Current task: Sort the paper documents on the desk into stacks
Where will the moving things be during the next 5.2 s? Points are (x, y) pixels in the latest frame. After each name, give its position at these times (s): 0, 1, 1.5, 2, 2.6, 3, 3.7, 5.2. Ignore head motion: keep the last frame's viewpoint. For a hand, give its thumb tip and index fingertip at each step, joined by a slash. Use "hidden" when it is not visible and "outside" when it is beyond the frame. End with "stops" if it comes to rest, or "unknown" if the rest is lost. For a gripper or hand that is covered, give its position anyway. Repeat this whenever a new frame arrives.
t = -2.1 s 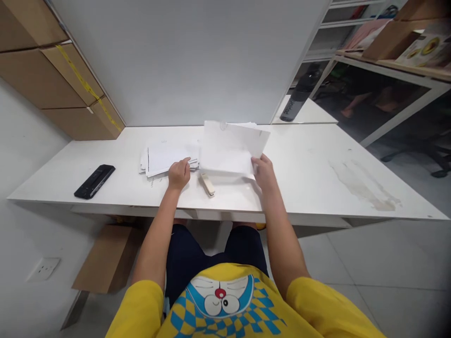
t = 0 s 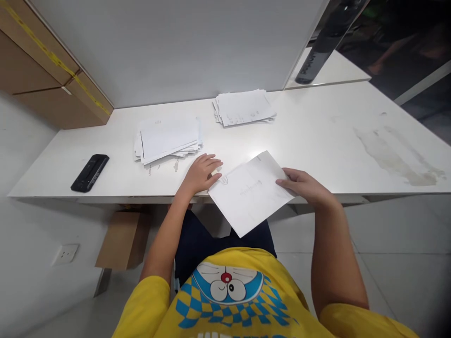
white paper set with faint stamp: (251, 192) (275, 147) (256, 123) (241, 104) stops
white paper set with round seal: (169, 139) (169, 139) (169, 139) (169, 139) (187, 138) (195, 141) (207, 137) (208, 126)
left hand: (222, 174)/(225, 166) (225, 180)/(214, 152) (220, 179)/(216, 153) (217, 175)/(216, 153) (188, 148)/(198, 140) (202, 153)/(208, 149) (212, 149)/(219, 146) (172, 135)/(169, 134)
right hand: (273, 181)/(269, 176) (301, 153)/(303, 142) unknown

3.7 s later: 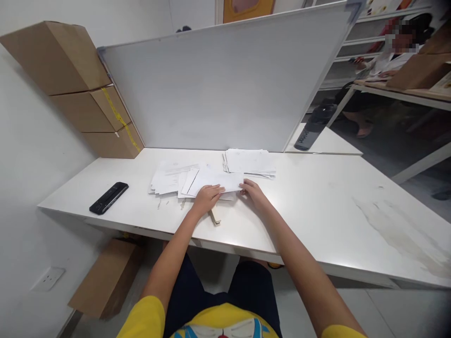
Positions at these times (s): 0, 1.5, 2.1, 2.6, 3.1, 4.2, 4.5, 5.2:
white paper set with round seal: (217, 183) (219, 175) (236, 180) (252, 185) (274, 239) (256, 236) (256, 235) (246, 161)
cream stapler: (214, 215) (214, 215) (214, 215) (214, 215) (214, 215) (215, 209) (214, 208) (213, 204)
left hand: (220, 193)/(227, 192) (189, 178)/(186, 175) (215, 191)/(207, 181) (226, 203)/(224, 191) (245, 223)/(245, 223) (217, 226)/(224, 226) (219, 229)/(225, 227) (223, 217)/(224, 221)
right hand: (238, 184)/(239, 187) (242, 181)/(240, 178) (256, 181)/(257, 175) (276, 189)/(280, 185) unknown

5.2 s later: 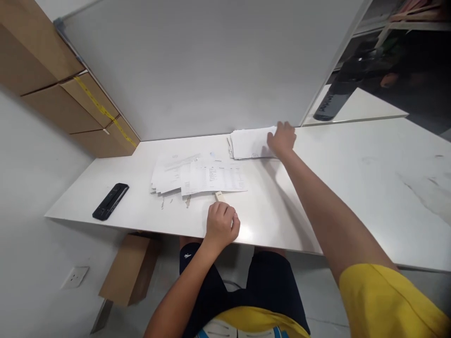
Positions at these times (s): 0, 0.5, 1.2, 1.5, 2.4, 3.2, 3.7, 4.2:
paper set with printed table: (215, 177) (205, 180) (205, 182) (206, 178) (186, 229) (244, 238) (240, 284) (261, 250)
cream stapler: (220, 199) (222, 201) (223, 210) stops
left hand: (233, 213)/(235, 218) (236, 215)/(237, 217) (200, 202)/(202, 197) (191, 191)/(192, 189) (170, 242)/(171, 227) (203, 238)/(195, 228) (199, 281)/(201, 273) (217, 263)/(221, 250)
right hand: (253, 135)/(256, 126) (208, 188)/(203, 172) (216, 193)/(212, 186) (212, 189)/(207, 186) (222, 241)/(217, 215) (268, 240)/(269, 235) (279, 275)/(274, 265) (300, 256)/(295, 250)

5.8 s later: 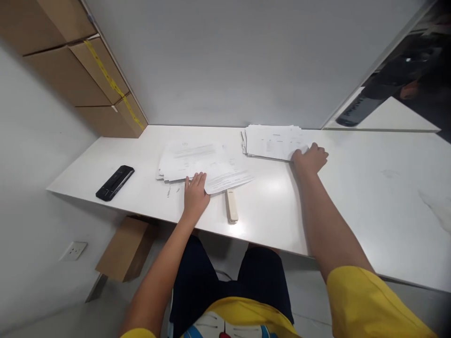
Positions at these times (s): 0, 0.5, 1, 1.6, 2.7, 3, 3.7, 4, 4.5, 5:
paper set with text paragraphs: (225, 176) (217, 173) (220, 165) (224, 171) (234, 158) (216, 160) (207, 171) (208, 171) (225, 155) (228, 162)
left hand: (204, 190)/(207, 173) (194, 183)/(194, 170) (195, 183)/(198, 176) (197, 173)/(191, 160) (210, 180)/(211, 181) (217, 186)/(222, 186) (214, 182)/(232, 178) (217, 182)/(222, 183) (204, 168)/(181, 153) (202, 167)/(198, 167)
right hand: (299, 154)/(309, 147) (234, 182)/(231, 168) (247, 169)/(238, 163) (250, 169)/(240, 163) (256, 163)/(253, 151) (244, 172)/(232, 167) (228, 170)/(229, 163) (223, 175)/(225, 170) (247, 164)/(245, 158) (244, 167)/(244, 159)

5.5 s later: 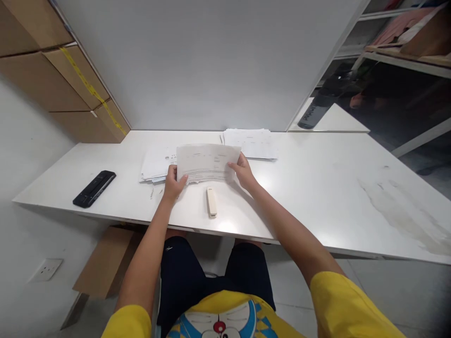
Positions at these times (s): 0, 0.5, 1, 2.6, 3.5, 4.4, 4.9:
paper set with text paragraphs: (206, 163) (201, 168) (237, 247) hidden (251, 146) stops
paper set with emblem and bold title: (161, 162) (161, 162) (161, 162) (175, 165) (179, 164) (181, 169) (185, 173)
left hand: (187, 177)/(181, 171) (187, 174)/(180, 168) (169, 226)/(177, 222) (178, 181)/(181, 178) (182, 182)/(179, 171) (185, 186)/(185, 174) (180, 185)/(191, 176)
right hand: (227, 162)/(227, 153) (219, 167)/(218, 158) (266, 236)/(260, 222) unknown

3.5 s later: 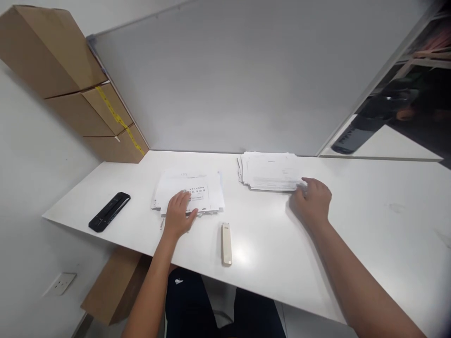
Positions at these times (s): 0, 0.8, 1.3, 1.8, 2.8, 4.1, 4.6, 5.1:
paper set with emblem and bold title: (194, 192) (196, 198) (199, 204) (216, 195) (214, 210) (213, 205) (255, 279) (258, 319)
left hand: (195, 209)/(193, 196) (199, 213)/(200, 199) (193, 213)/(206, 204) (190, 212)/(183, 191) (195, 212)/(193, 206) (190, 210)/(189, 215) (188, 211)/(190, 204) (229, 258)/(233, 234)
right hand: (298, 189)/(299, 179) (223, 202)/(228, 188) (220, 207)/(225, 190) (238, 198)/(253, 172) unknown

